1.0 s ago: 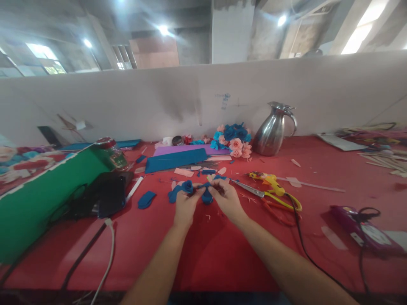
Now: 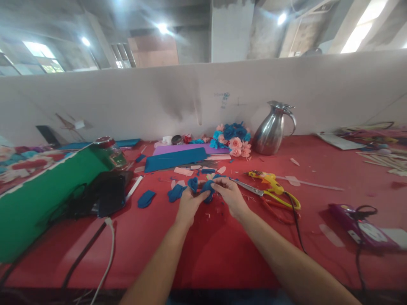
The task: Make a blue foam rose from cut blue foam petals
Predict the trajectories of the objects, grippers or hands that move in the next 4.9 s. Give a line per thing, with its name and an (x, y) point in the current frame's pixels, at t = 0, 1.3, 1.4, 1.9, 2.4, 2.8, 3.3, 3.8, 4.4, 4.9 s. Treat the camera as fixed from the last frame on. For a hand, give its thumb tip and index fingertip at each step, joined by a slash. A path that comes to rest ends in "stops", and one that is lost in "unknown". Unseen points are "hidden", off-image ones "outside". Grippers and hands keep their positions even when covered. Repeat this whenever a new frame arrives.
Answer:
blue foam rose: (193, 184) (187, 182) (194, 183) (202, 188) (203, 189) (206, 189) (210, 190) (211, 192) (211, 193) (204, 187)
blue foam petal: (208, 190) (206, 194) (210, 195) (215, 204) (214, 205) (215, 208) (216, 209) (216, 208) (216, 208) (213, 199)
yellow hot glue gun: (269, 180) (269, 180) (269, 180) (269, 180) (266, 175) (282, 175) (245, 216) (237, 216) (251, 211) (266, 168)
left hand: (210, 190)/(206, 184) (204, 187)/(201, 188) (209, 191)/(205, 191) (214, 199)/(210, 197) (213, 199)/(211, 198) (214, 203)/(212, 201) (215, 204)/(213, 204) (215, 205)/(212, 205) (215, 205)/(213, 204) (210, 194)/(209, 192)
right hand: (210, 184)/(212, 185) (223, 220)/(219, 223) (235, 233)/(241, 240) (272, 197)/(267, 191) (260, 176)/(271, 180) (272, 190)/(272, 185) (240, 225)/(245, 234) (234, 225)/(243, 235) (248, 222)/(259, 233) (267, 170)/(271, 175)

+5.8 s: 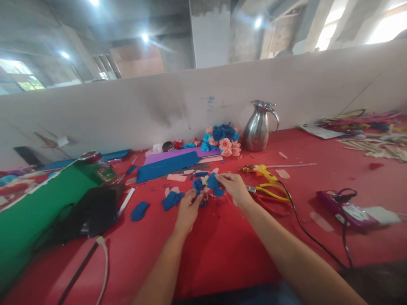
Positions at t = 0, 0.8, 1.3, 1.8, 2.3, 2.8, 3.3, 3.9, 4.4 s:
blue foam petal: (215, 185) (207, 184) (207, 185) hidden hidden hidden hidden hidden hidden
left hand: (202, 193)/(201, 202) (208, 196)/(207, 203) (209, 197)/(207, 204) (209, 198)/(207, 204) (209, 196)/(206, 204) (209, 196)/(206, 204) (205, 198)/(206, 203) (205, 198)/(205, 193) (202, 194)/(199, 191)
right hand: (214, 174)/(213, 181) (209, 179)/(205, 186) (207, 179)/(202, 186) (206, 181)/(201, 187) (208, 192)/(205, 186) (205, 195)/(201, 192) (201, 195)/(201, 192) (202, 191)/(201, 190) (199, 194)/(199, 194)

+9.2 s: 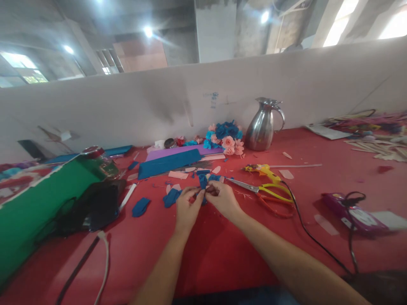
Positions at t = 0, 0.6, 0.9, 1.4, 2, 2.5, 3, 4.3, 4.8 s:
left hand: (204, 192)/(205, 192) (202, 190)/(204, 192) (204, 191)/(205, 191) (204, 191)/(205, 190) (206, 192)/(205, 193) (206, 193)/(204, 193) (206, 194)/(206, 193) (196, 186)/(200, 188) (193, 186)/(197, 184)
right hand: (206, 194)/(205, 189) (208, 184)/(205, 184) (207, 184)/(207, 183) (209, 182)/(206, 186) (209, 182)/(208, 182) (210, 181)/(210, 184) (210, 183)/(208, 183) (206, 188)/(205, 189) (208, 191)/(202, 192)

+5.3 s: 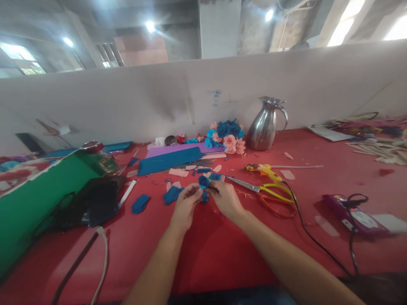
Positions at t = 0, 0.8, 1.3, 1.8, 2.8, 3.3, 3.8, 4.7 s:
left hand: (205, 190)/(202, 191) (202, 189)/(200, 193) (198, 187)/(198, 188) (201, 189)/(197, 184) (199, 188)/(199, 186) (196, 187)/(198, 193) (197, 188)/(197, 194) (200, 188)/(198, 197)

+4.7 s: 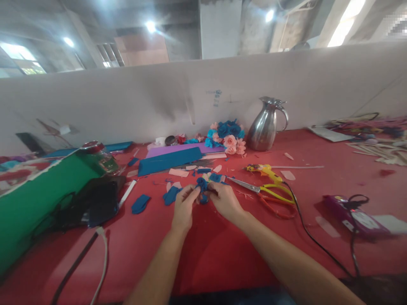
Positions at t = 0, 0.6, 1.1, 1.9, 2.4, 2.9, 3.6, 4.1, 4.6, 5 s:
left hand: (201, 188)/(198, 197) (198, 188)/(198, 196) (197, 189)/(197, 196) (198, 188)/(198, 197) (195, 188)/(196, 194) (204, 192)/(203, 192) (203, 192)/(203, 189) (204, 191)/(204, 187) (205, 191)/(206, 191) (207, 193)/(208, 189)
right hand: (208, 193)/(206, 197) (208, 194)/(205, 197) (208, 194)/(204, 197) (208, 195)/(202, 197) (205, 196)/(200, 196) (202, 195)/(204, 198) (205, 187)/(206, 187) (209, 184)/(211, 188) (210, 183)/(209, 183) (209, 181)/(210, 187)

